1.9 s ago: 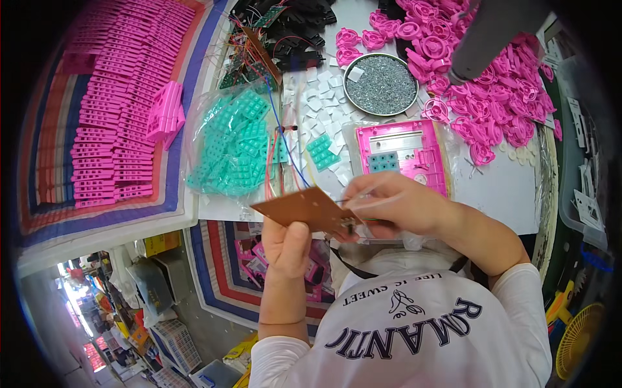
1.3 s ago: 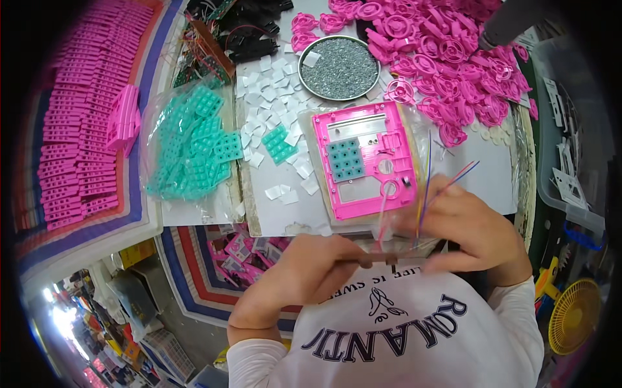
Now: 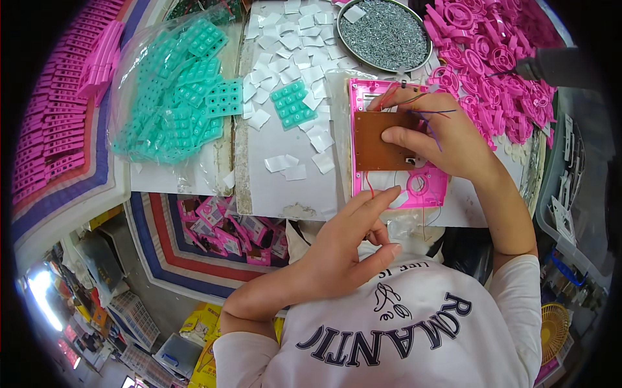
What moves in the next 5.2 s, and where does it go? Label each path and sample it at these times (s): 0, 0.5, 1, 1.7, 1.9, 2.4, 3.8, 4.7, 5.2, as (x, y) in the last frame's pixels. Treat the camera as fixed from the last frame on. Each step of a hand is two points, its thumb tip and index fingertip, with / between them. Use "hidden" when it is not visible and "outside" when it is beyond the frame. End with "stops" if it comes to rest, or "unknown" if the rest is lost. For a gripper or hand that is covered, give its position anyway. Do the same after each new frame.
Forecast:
gray electric screwdriver: (569, 68) (569, 68) (569, 68) (569, 68) (569, 68) (569, 68) (567, 212) (512, 102) (555, 198)
left hand: (387, 249)/(399, 189) (367, 259)/(373, 197) (377, 220)/(373, 163) (370, 20)/(359, 17) (366, 2)/(351, 2) (374, 177)/(374, 177) (382, 178)/(381, 171) (341, 163)/(331, 173) (377, 167)/(375, 162)
right hand: (389, 136)/(382, 116) (390, 137)/(387, 96) (406, 183)/(406, 139) (389, 203)/(390, 158) (388, 205)/(388, 157) unknown

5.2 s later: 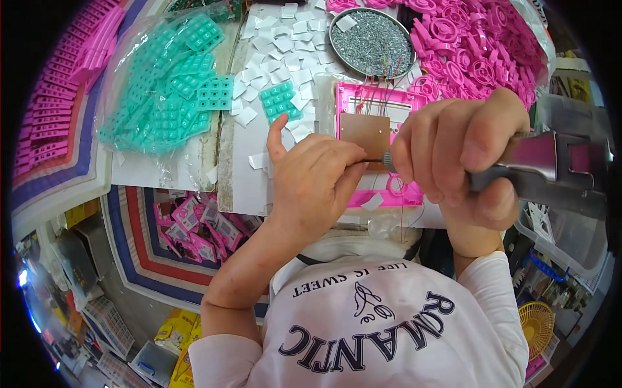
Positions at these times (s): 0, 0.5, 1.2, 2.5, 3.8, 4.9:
gray electric screwdriver: (530, 167) (504, 166) (550, 71) (550, 71) hidden hidden
small white adhesive pad: (373, 202) (373, 202) (366, 178) (359, 170) (388, 174) (366, 176)
left hand: (359, 166)/(357, 160) (343, 184)/(345, 172) (354, 188)/(351, 186) (349, 173)/(348, 174) (376, 173)/(374, 173) (351, 172)/(362, 166)
right hand: (518, 230)/(476, 146) (405, 193)/(412, 155) (437, 176)/(483, 122) (367, 171)/(363, 160) (388, 177)/(388, 167) (361, 195)/(365, 188)

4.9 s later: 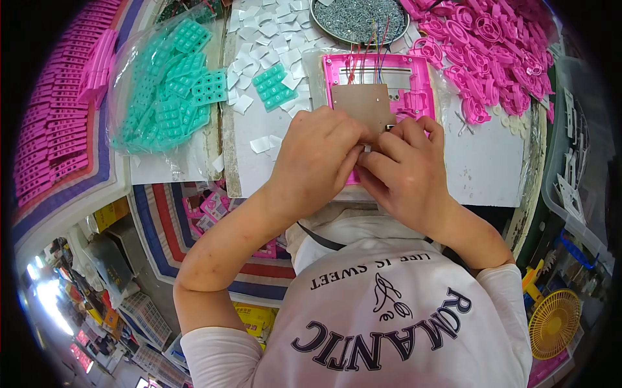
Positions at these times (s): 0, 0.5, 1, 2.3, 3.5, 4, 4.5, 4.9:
left hand: (355, 146)/(363, 139) (307, 143)/(299, 132) (335, 115)/(339, 122) (402, 167)/(409, 161) (389, 201)/(414, 176) (394, 203)/(408, 177) (394, 207)/(416, 177) (394, 201)/(416, 176)
right hand: (369, 170)/(372, 162) (377, 183)/(371, 159) (368, 194)/(352, 152) (375, 230)/(364, 215) (414, 181)/(417, 165) (440, 211)/(423, 167) (438, 201)/(428, 178) (444, 196)/(431, 172)

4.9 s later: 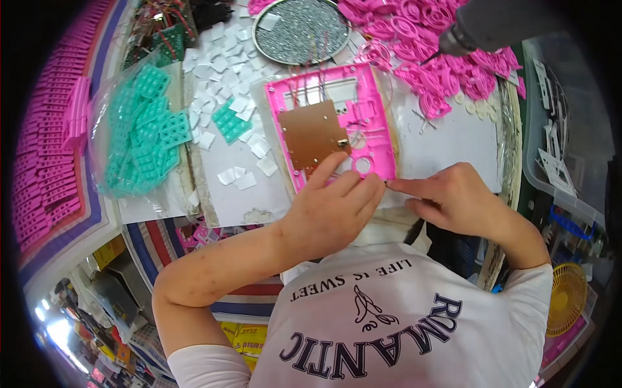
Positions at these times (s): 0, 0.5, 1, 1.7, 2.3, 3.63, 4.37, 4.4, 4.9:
left hand: (362, 210)/(379, 183) (291, 98)/(289, 81) (296, 82)/(282, 56) (281, 88)/(283, 83) (301, 101)/(306, 95) (338, 112)/(334, 107) (326, 98)/(321, 94) stops
right hand: (412, 198)/(394, 176) (321, 86)/(337, 84) (316, 87)/(331, 84) (339, 137)/(329, 127) (329, 81)/(322, 68) (364, 138)/(367, 129) (363, 118)/(355, 107) (362, 117)/(357, 107) (359, 125)/(353, 111)

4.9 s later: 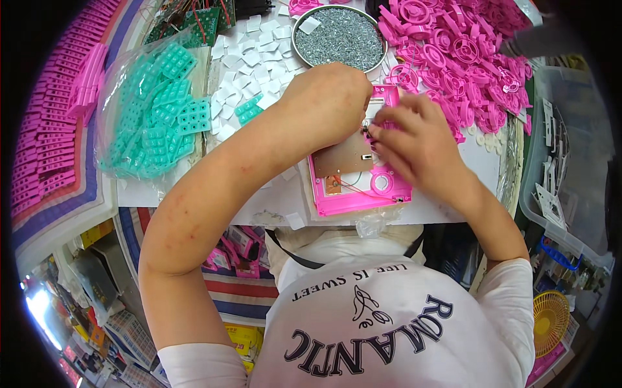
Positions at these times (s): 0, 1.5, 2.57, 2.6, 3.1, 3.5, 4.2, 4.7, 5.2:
left hand: (354, 109)/(351, 106) (330, 160)/(323, 142) (306, 133)/(309, 122) (309, 137)/(311, 128) (349, 122)/(345, 116) (346, 123)/(346, 117) (341, 130)/(344, 124) (344, 139)/(343, 133) (327, 129)/(323, 120)
right hand: (381, 143)/(379, 129) (385, 148)/(374, 123) (336, 105)/(332, 89) (341, 105)/(338, 90) (362, 123)/(362, 101) (378, 143)/(370, 114) (389, 111)/(373, 70) outside (364, 19)/(364, 6)

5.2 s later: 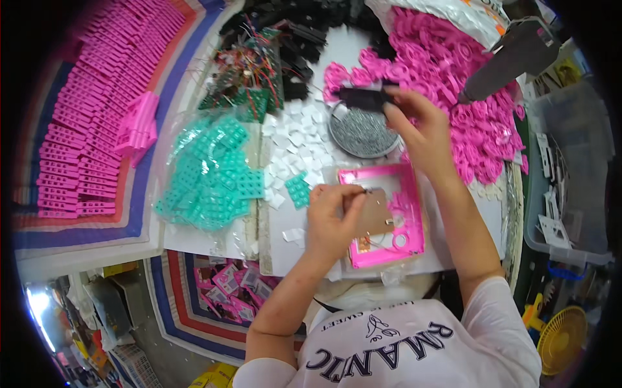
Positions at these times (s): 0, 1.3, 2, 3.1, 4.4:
gray electric screwdriver: (507, 60) (507, 60) (507, 60) hidden (520, 106)
black plastic motor module: (365, 98) (386, 217) (393, 219) (392, 218) (393, 211)
left hand: (359, 199)/(356, 192) (362, 202)/(367, 196) (368, 205)/(371, 201) (376, 212)/(378, 196) (368, 128)/(356, 128)
right hand: (385, 108)/(384, 93) (410, 223)/(394, 193) (408, 227)/(398, 197) (411, 226)/(396, 202) (540, 74)/(522, 51)

